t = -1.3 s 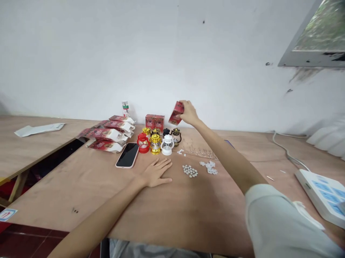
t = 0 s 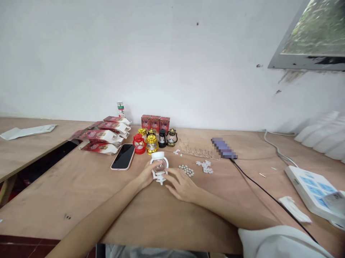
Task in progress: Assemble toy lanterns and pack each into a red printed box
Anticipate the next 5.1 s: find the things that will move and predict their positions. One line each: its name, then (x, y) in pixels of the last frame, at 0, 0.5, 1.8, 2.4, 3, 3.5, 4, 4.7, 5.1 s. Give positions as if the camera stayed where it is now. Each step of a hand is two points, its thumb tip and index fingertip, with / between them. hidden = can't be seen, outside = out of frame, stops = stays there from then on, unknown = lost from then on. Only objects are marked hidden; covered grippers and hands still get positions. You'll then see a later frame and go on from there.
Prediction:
white toy lantern: (159, 167) (151, 156) (162, 162) (164, 166) (158, 157) (127, 146) (162, 163) (167, 168) (165, 165)
left hand: (163, 162)/(162, 161) (158, 157)/(151, 149) (163, 167)/(162, 157) (166, 169)/(165, 159) (159, 162)/(156, 153) (135, 144)/(127, 141) (162, 169)/(160, 159) (168, 172)/(166, 164) (164, 171)/(163, 162)
right hand: (168, 184)/(160, 177) (175, 171)/(171, 163) (169, 162)/(170, 165) (171, 165)/(169, 165) (175, 161)/(173, 160) (175, 164)/(171, 163) (175, 165)/(174, 166) (173, 166)/(172, 167) (174, 166)/(171, 164)

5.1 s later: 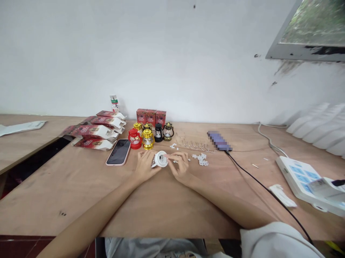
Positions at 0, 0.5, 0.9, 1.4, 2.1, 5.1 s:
white toy lantern: (160, 159) (157, 156) (160, 159) (163, 163) stops
right hand: (169, 160)/(167, 158) (174, 158)/(171, 158) (172, 154)/(170, 154) (170, 160)/(169, 163) (169, 160)/(167, 162) (163, 171)/(166, 158)

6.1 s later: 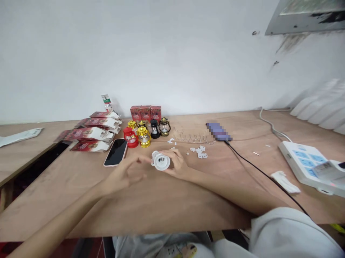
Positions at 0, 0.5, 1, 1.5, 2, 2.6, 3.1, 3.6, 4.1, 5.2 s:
white toy lantern: (161, 161) (162, 155) (162, 153) (162, 156) (163, 156) (163, 158) (163, 158) (161, 157) (163, 158) (159, 156)
left hand: (145, 171)/(147, 155) (164, 162)/(163, 149) (162, 160)/(160, 148) (161, 163)/(161, 148) (161, 163)/(161, 149) (161, 164)/(162, 150) (160, 164)/(161, 151) (161, 163)/(160, 150) (161, 164)/(161, 151) (158, 161)/(158, 148)
right hand: (159, 167)/(161, 153) (191, 152)/(189, 144) (183, 150)/(184, 151) (168, 158)/(167, 160) (171, 157)/(169, 158) (169, 159)/(169, 160) (169, 160)/(169, 161) (170, 162)/(167, 159) (165, 164)/(167, 156) (176, 141)/(174, 140)

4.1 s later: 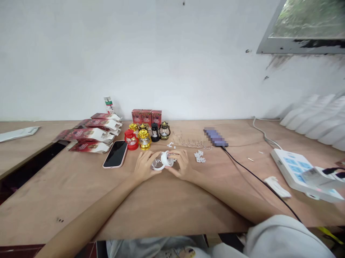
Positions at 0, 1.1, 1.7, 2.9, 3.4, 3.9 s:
white toy lantern: (163, 161) (159, 159) (160, 159) (159, 156) stops
left hand: (161, 166)/(161, 153) (158, 164)/(158, 151) (160, 164)/(158, 152) (156, 162)/(157, 150) stops
right hand: (166, 166)/(168, 159) (175, 144)/(173, 144) (170, 144)/(166, 143) (170, 138)/(168, 141) (163, 147)/(161, 150) (162, 147)/(162, 150)

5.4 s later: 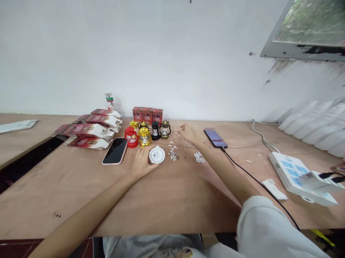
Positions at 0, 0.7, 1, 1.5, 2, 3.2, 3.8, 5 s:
white toy lantern: (156, 156) (150, 150) (150, 151) (151, 150) (152, 151) (158, 155) stops
thin wire lantern handle: hidden hidden (165, 170) (165, 191) hidden (172, 158) (173, 158) (173, 160)
left hand: (155, 162)/(156, 148) (154, 153)/(147, 142) (152, 152)/(146, 143) (154, 151)/(147, 146) (154, 151)/(146, 145) (157, 153)/(154, 149) (157, 153)/(157, 149) (158, 155)/(157, 151)
right hand: (177, 132)/(180, 129) (178, 130)/(183, 124) (166, 169)/(166, 153) (160, 182)/(159, 164) (163, 176)/(157, 174) (168, 166)/(173, 152) (168, 167)/(172, 153) (168, 167)/(168, 154)

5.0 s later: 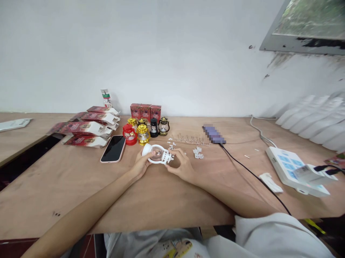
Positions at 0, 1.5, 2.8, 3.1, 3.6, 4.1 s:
white toy lantern: (157, 154) (158, 146) stops
flat red printed carton: (85, 141) (85, 141) (66, 147) (82, 147) (88, 153) (89, 180)
flat red printed carton: (79, 128) (79, 128) (79, 128) (69, 136) (59, 151) (68, 159)
left hand: (157, 152)/(155, 148) (155, 157)/(152, 146) (89, 150)/(94, 143) (97, 151)/(95, 139) (102, 156)/(100, 144) (104, 173)/(108, 165)
right hand: (167, 164)/(166, 151) (159, 167)/(156, 164) (157, 171)/(156, 174) stops

